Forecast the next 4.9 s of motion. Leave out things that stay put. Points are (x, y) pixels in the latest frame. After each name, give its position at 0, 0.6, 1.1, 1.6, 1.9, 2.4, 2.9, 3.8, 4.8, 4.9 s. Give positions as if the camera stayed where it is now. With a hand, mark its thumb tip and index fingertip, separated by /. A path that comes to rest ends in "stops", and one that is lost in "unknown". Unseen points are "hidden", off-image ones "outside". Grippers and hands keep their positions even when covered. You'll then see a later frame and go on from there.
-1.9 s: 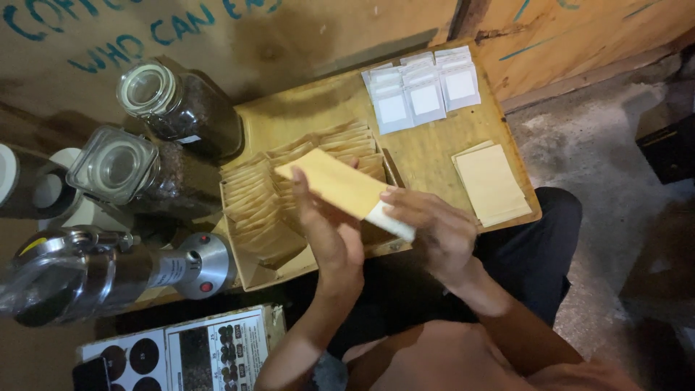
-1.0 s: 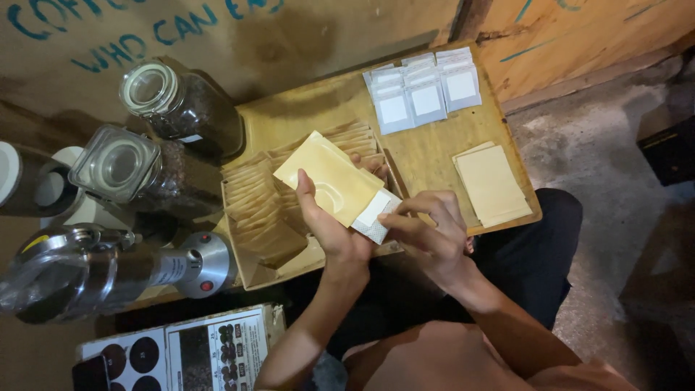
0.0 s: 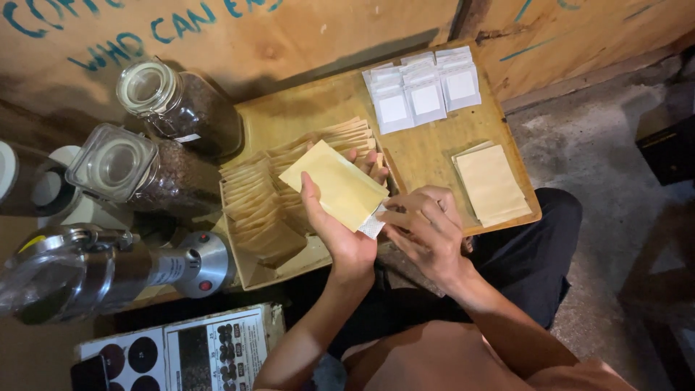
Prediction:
tan kraft paper pouch: (335, 186) (326, 186) (325, 188) (349, 184) (348, 183) (343, 184) (345, 186) (343, 195) (353, 194) (354, 195)
left hand: (297, 173)/(330, 151) (285, 181)/(306, 148) (284, 180)/(312, 146) (323, 181)/(351, 155) (305, 176)/(332, 134) (296, 174)/(324, 140) (288, 185)/(332, 131) (286, 179)/(325, 136) (307, 178)/(336, 144) (306, 178)/(336, 143)
right hand: (379, 219)/(378, 215) (367, 239)/(367, 213) (369, 240)/(365, 215) (370, 266)/(370, 218) (369, 272)/(361, 205) (361, 271)/(356, 204) (364, 278)/(357, 204) (356, 274)/(349, 215) (363, 266)/(366, 221) (367, 264)/(376, 227)

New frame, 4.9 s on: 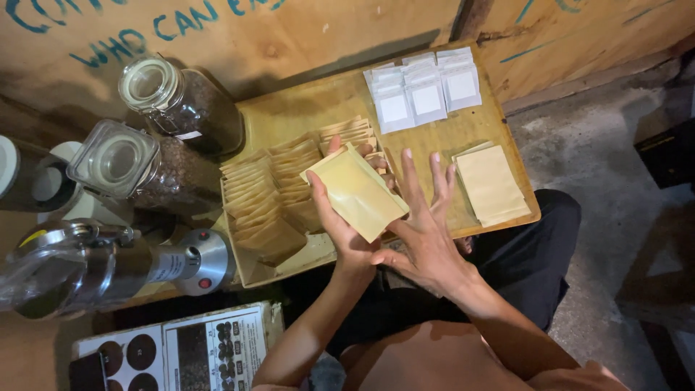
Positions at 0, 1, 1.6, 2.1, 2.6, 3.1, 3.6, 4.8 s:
tan kraft paper pouch: (355, 192) (376, 175) (386, 182) (386, 181) (385, 179) (393, 187) (389, 194) (393, 213)
left hand: (308, 175)/(337, 141) (293, 158)/(322, 132) (391, 185)/(380, 180) (364, 171)/(365, 183) (385, 176)/(375, 186) (382, 173)/(365, 210) (375, 165)/(368, 192) (369, 167)/(379, 182)
right hand: (368, 261)/(377, 225) (389, 181)/(396, 162) (386, 175)/(400, 176) (406, 161)/(404, 170) (407, 163)/(410, 172) (388, 180)/(392, 165) (419, 168)/(412, 157) (416, 199)/(399, 204)

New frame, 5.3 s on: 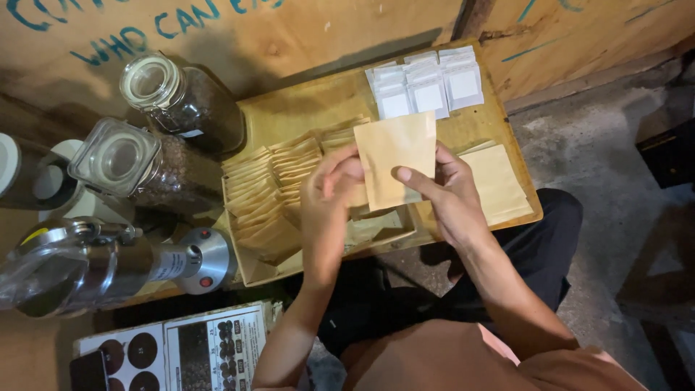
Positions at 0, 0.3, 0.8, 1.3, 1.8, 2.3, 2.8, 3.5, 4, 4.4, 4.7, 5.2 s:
tan kraft paper pouch: (396, 161) (399, 175) (393, 182) (402, 165) (374, 170) (336, 179) (307, 212) (312, 215) (322, 206) stops
left hand: (361, 167)/(361, 148) (391, 178)/(385, 176) (368, 166)/(369, 173) (358, 167)/(348, 150) (343, 167)/(348, 172) (284, 159)/(288, 148) (272, 164)/(274, 148) (288, 166)/(289, 149) (295, 170)/(297, 153) (310, 166)/(308, 146) (342, 169)/(329, 142) (347, 168)/(339, 145)
right hand: (390, 173)/(398, 155) (389, 178)/(397, 170) (414, 162)/(412, 157) (417, 154)/(414, 155) (397, 157)/(400, 157) (336, 179)/(338, 162) (324, 217)/(319, 214) (317, 217)/(313, 205) (295, 262)/(313, 237) (307, 266)/(317, 243) (426, 197)/(420, 179) (483, 185)/(510, 162)

